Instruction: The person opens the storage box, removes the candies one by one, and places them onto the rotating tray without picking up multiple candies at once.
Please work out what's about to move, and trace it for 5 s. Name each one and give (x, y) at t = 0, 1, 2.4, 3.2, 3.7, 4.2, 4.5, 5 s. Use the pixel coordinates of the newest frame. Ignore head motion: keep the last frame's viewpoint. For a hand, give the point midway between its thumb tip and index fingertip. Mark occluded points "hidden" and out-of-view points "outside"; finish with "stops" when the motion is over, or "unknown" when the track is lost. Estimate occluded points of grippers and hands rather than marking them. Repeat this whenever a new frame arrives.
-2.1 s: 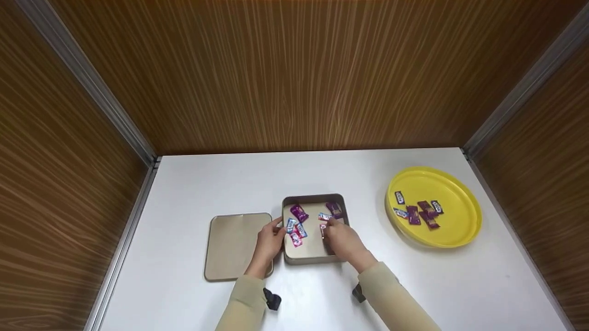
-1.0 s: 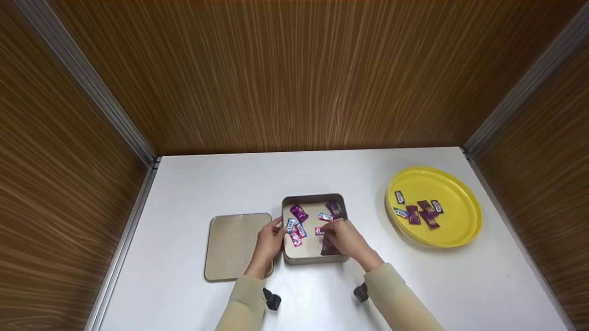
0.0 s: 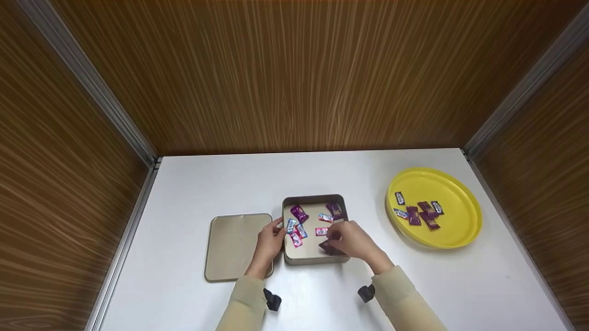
purple wrapped candy: (328, 246) (391, 210) (410, 224) stops
right hand: (333, 238) (402, 213) (423, 216) (369, 215) (339, 233) (332, 241) stops

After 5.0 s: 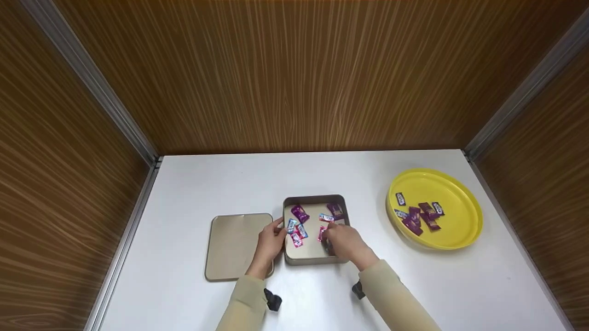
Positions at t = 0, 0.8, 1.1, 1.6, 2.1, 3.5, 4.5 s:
blue and white wrapped candy: (329, 243) (328, 241) (329, 245) (337, 243) (357, 235) (425, 234) (425, 233)
right hand: (336, 239) (334, 240) (335, 241) (343, 239) (364, 230) (433, 230) (433, 220)

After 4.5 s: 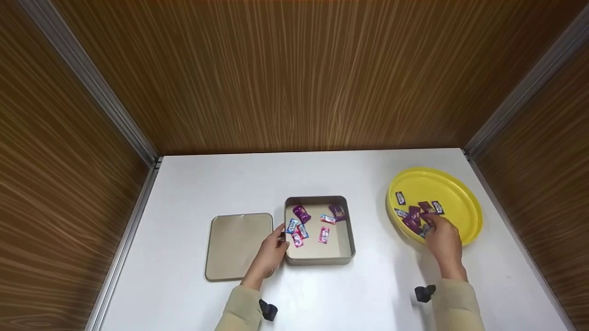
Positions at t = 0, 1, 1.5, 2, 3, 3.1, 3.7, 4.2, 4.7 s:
right hand: (433, 219) (339, 229) (330, 237) (327, 239) (333, 234) (333, 235) (334, 233) (333, 234) (338, 230)

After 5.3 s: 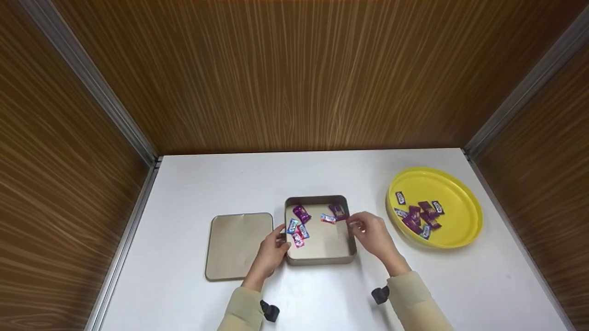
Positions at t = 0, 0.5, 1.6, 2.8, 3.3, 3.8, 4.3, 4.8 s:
pink and white wrapped candy: (344, 219) (386, 213) (444, 220) stops
left hand: (292, 231) (292, 231) (292, 231) (291, 228) (288, 219) stops
right hand: (356, 221) (389, 211) (449, 216) (399, 203) (352, 212) (319, 227) (307, 232) (312, 233)

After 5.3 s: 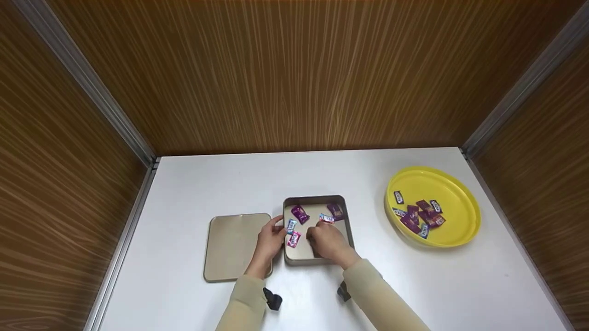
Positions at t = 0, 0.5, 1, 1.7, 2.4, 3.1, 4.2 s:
blue and white wrapped candy: hidden hidden (328, 230) (387, 214) (430, 216) (427, 221) (429, 223)
right hand: (314, 235) (316, 235) (331, 228) (391, 213) (432, 215) (428, 214) (389, 208)

